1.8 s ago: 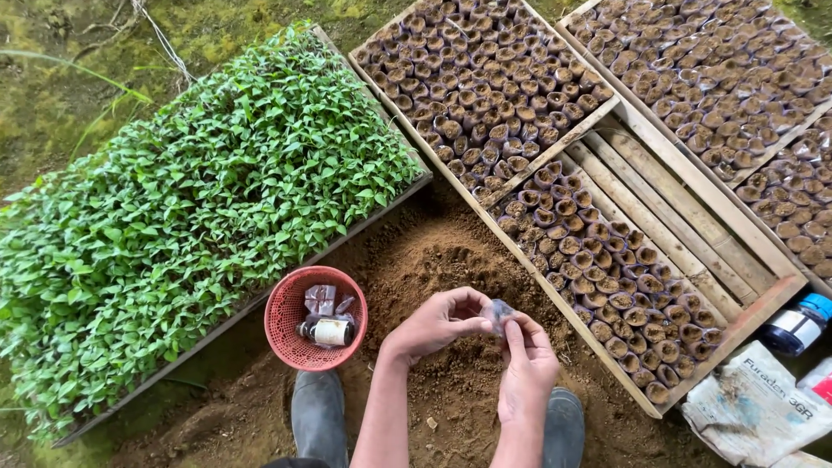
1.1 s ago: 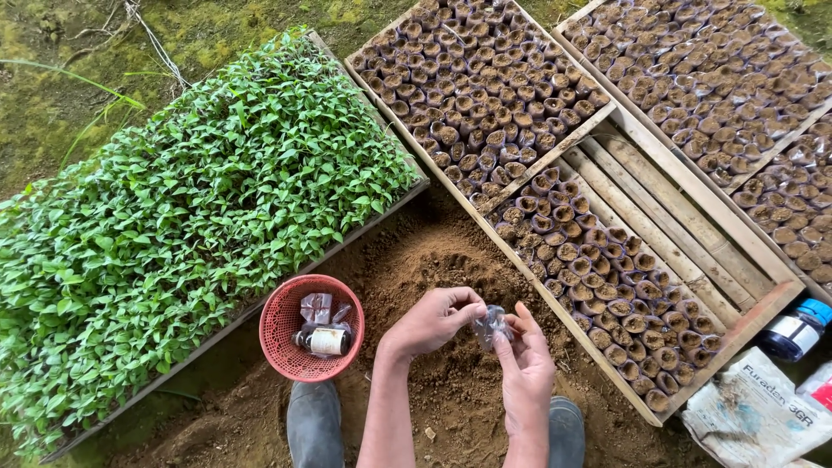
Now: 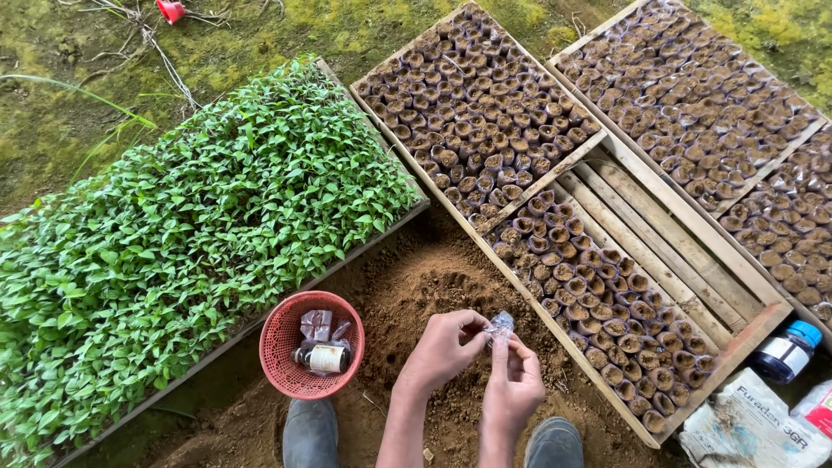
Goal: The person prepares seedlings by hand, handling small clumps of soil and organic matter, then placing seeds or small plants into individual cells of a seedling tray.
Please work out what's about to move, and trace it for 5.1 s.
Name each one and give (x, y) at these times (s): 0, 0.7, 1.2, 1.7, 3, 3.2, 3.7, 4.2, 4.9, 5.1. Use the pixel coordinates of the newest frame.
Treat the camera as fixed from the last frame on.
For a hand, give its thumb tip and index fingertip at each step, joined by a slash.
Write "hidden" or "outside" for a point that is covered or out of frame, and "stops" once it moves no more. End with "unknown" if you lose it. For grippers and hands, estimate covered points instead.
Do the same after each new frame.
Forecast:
small clear plastic seedling bag: (499, 328) (481, 350) (499, 344) (501, 340) hidden hidden hidden hidden hidden hidden
left hand: (489, 339)/(492, 334) (474, 340)/(479, 350) (491, 339)/(486, 313) (491, 333)/(480, 295) (452, 325)/(454, 324) (427, 345)/(437, 358) (441, 360)/(440, 359) (428, 364)/(421, 368) (439, 362)/(433, 370) (441, 375)/(426, 376)
right hand: (497, 346)/(504, 339) (497, 350)/(492, 343) (516, 347)/(511, 343) (519, 347)/(515, 340) (459, 340)/(480, 317) (437, 326)/(437, 297) (433, 332)/(427, 320) (448, 343)/(446, 326) (471, 345)/(446, 334) (476, 348)/(449, 325)

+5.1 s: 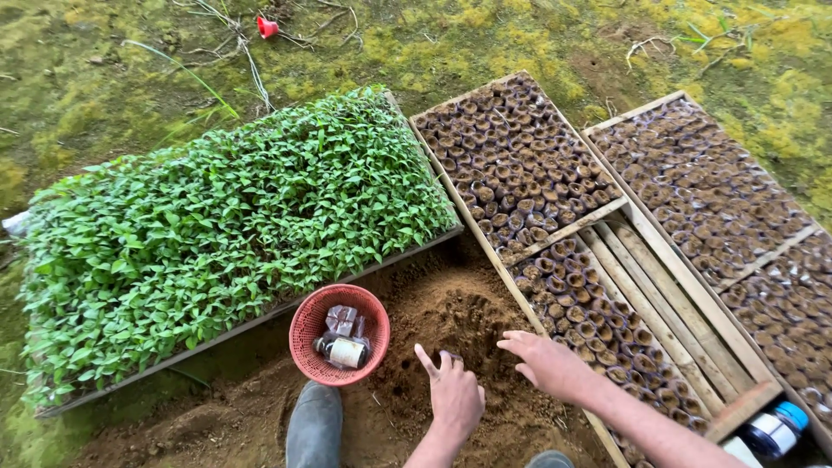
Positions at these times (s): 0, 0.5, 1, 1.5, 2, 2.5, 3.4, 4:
small clear plastic seedling bag: hidden hidden hidden hidden hidden hidden (477, 354) (459, 355)
left hand: (480, 389)/(464, 388) (476, 390)/(463, 388) (484, 388)/(464, 395) (480, 389)/(468, 390) (483, 393)/(472, 384) (486, 387)/(479, 364) (509, 402)/(509, 390) (447, 332)/(471, 357)
right hand: (519, 368)/(497, 342) (445, 351)/(435, 346) (470, 359)/(456, 350) (467, 350)/(458, 350) (473, 369)/(453, 352) (464, 364)/(452, 353) (478, 353)/(474, 362) (466, 358)/(457, 351)

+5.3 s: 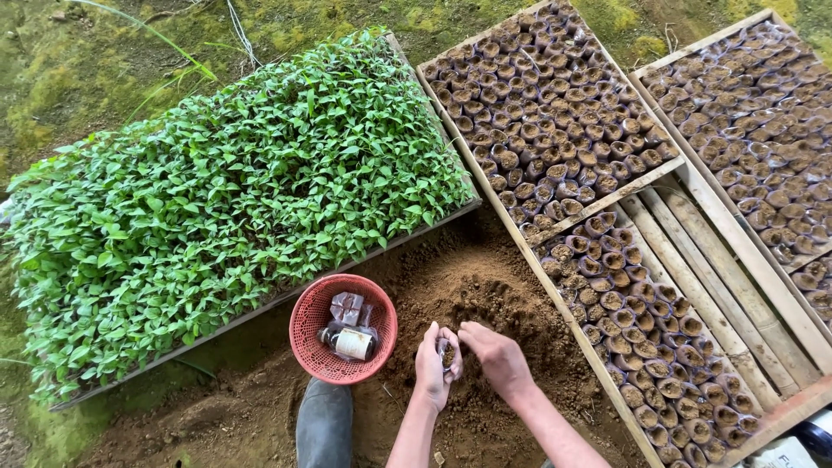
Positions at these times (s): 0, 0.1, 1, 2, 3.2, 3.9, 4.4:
small clear plastic seedling bag: (449, 356) (446, 353) (477, 340) (485, 344) (448, 336) (467, 341) (471, 333)
left hand: (436, 324)/(455, 347) (433, 324)/(454, 343) (455, 313)/(484, 337) (480, 320)/(497, 338) (438, 315)/(461, 327) (438, 309)/(473, 337) (450, 309)/(480, 330)
right hand: (472, 340)/(460, 331) (475, 335)/(468, 322) (473, 367)/(479, 342) (487, 357)/(491, 339) (478, 347)/(471, 317) (481, 351)/(481, 322) (472, 363)/(478, 345)

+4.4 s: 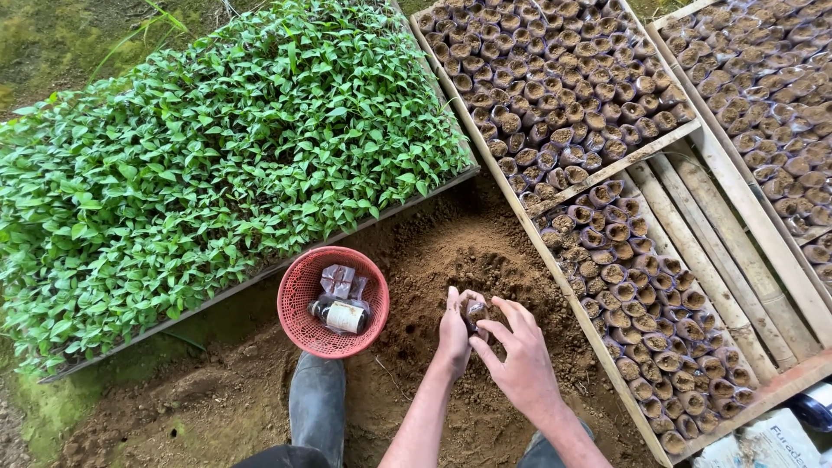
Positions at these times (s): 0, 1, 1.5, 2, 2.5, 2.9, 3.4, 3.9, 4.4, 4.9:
small clear plastic seedling bag: (473, 311) (480, 322) (473, 322) (445, 321) (462, 322) (455, 321) (445, 320) (455, 325) (465, 327) (455, 326)
left hand: (452, 286)/(482, 308) (466, 290)/(486, 313) (463, 295)/(482, 312) (440, 296)/(453, 318) (455, 291)/(469, 310) (442, 294)/(467, 298) (447, 294)/(455, 311) (449, 298)/(468, 307) (457, 300)/(470, 310) (444, 299)/(462, 319)
right hand: (473, 342)/(480, 324) (480, 342)/(487, 327) (506, 323)/(508, 304) (479, 317)/(473, 303) (475, 332)/(471, 309) (480, 332)/(478, 305) (485, 324)/(473, 311) (466, 341)/(463, 322) (463, 341)/(469, 322) (490, 320)/(496, 297)

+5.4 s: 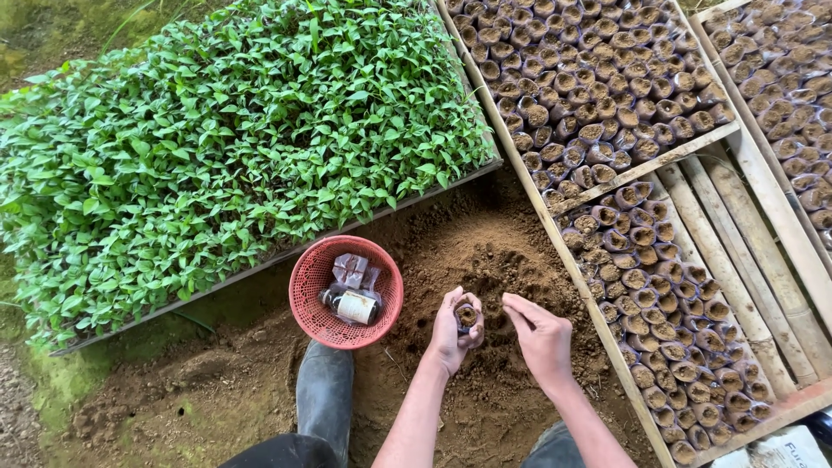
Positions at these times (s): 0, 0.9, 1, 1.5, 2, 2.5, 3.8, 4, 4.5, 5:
small clear plastic seedling bag: (465, 316) (467, 317) (470, 317) (479, 322) stops
left hand: (463, 287)/(479, 311) (457, 293)/(482, 312) (456, 292)/(476, 311) (479, 296)/(486, 316) (487, 294)/(499, 324) (490, 298)/(498, 323) (494, 296)/(501, 316) (491, 294)/(498, 314) stops
right hand: (507, 314)/(507, 296) (509, 312)/(510, 297) (502, 321)/(502, 304) (484, 342)/(479, 315) (489, 341)/(484, 323) (485, 345)/(487, 332) (487, 341)/(491, 333) (486, 340)/(490, 324) (480, 343)/(491, 327) (481, 343)/(496, 332)

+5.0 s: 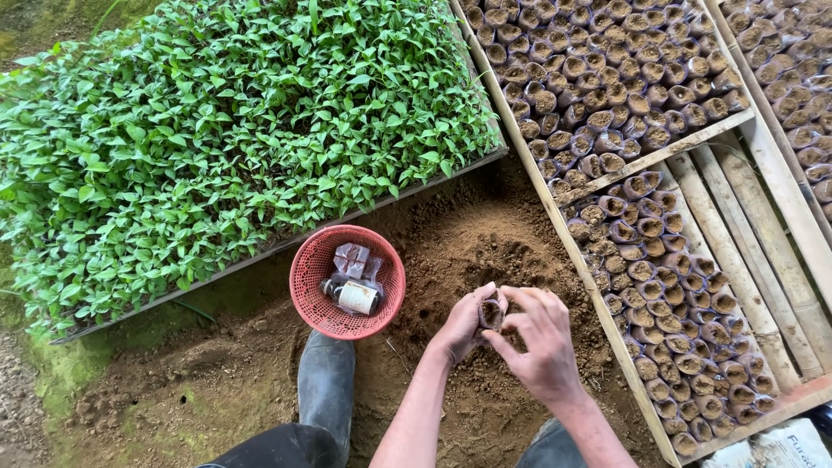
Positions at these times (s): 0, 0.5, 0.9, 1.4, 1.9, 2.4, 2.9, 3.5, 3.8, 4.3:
small clear plastic seedling bag: (490, 313) (494, 314) (494, 316) (494, 311) (479, 311) (467, 309) (484, 313) (487, 314) (482, 314) (467, 304)
left hand: (493, 283)/(501, 311) (496, 282)/(505, 306) (499, 284)/(508, 309) (495, 278)/(507, 302) (482, 281)/(488, 304) (474, 285)/(479, 300) (483, 284)/(495, 299) (489, 286)/(495, 301) (483, 286)/(490, 298) (462, 278)/(471, 294)
right hand: (487, 335)/(503, 324) (502, 319)/(502, 327) (518, 319)/(510, 317) (504, 335)/(494, 314) (522, 308)/(534, 279) (502, 310)/(490, 300) (496, 324)/(496, 302) (479, 352)/(483, 306) (491, 342)/(498, 296) (518, 328)/(484, 304)

